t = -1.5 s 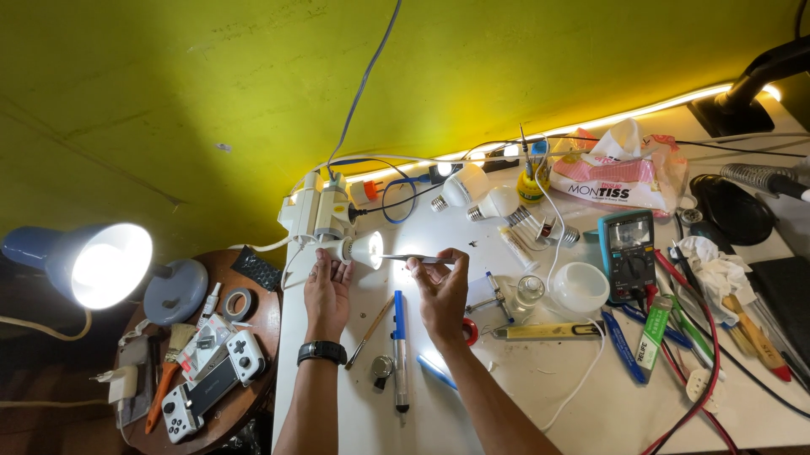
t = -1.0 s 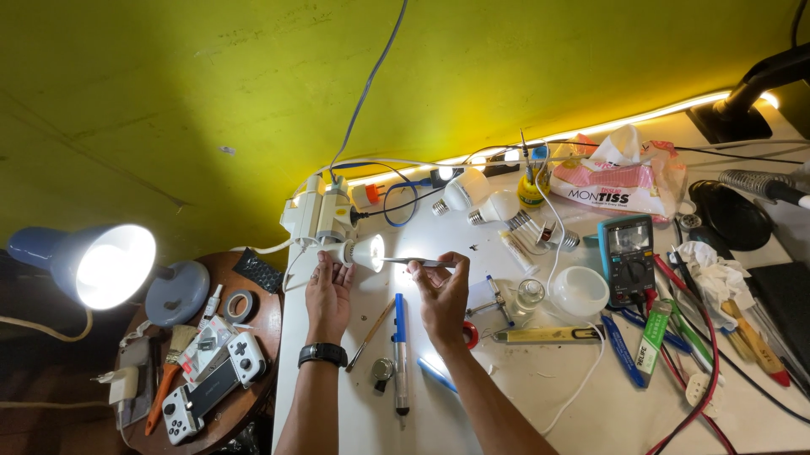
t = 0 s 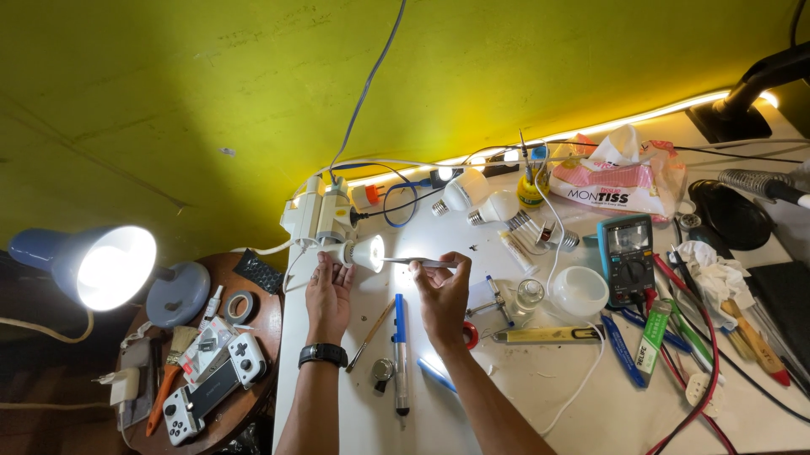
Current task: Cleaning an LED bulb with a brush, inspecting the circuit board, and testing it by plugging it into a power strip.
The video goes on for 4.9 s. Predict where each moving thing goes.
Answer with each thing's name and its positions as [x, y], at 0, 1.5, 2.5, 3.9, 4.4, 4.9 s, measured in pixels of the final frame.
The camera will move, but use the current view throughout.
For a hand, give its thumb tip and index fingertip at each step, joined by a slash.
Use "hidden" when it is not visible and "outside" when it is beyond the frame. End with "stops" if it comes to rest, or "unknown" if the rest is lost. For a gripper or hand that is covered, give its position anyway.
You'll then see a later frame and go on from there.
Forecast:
metal tweezers: [421, 262] [452, 257] [435, 257] [420, 258] stops
right hand: [411, 263]/[441, 254] [447, 254]/[472, 257] [429, 256]/[455, 256] [413, 259]/[435, 251] stops

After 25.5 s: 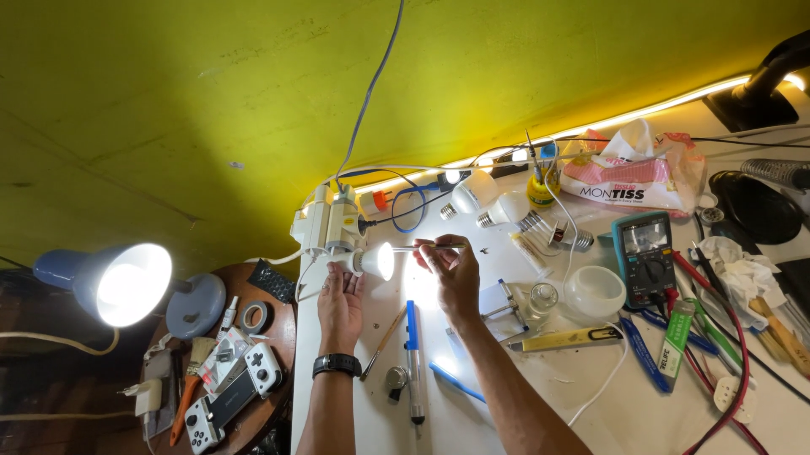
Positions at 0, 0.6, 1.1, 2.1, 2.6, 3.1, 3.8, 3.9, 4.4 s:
metal tweezers: [428, 248] [427, 248] [428, 248] [428, 248] [428, 249] [428, 250] [427, 249] [429, 249] [462, 256]
right hand: [423, 245]/[436, 239] [423, 248]/[435, 241] [423, 248]/[436, 242] [422, 248]/[436, 240] [422, 249]/[436, 243] [422, 249]/[436, 244] [423, 249]/[437, 243] [424, 245]/[441, 242] [462, 237]/[457, 244]

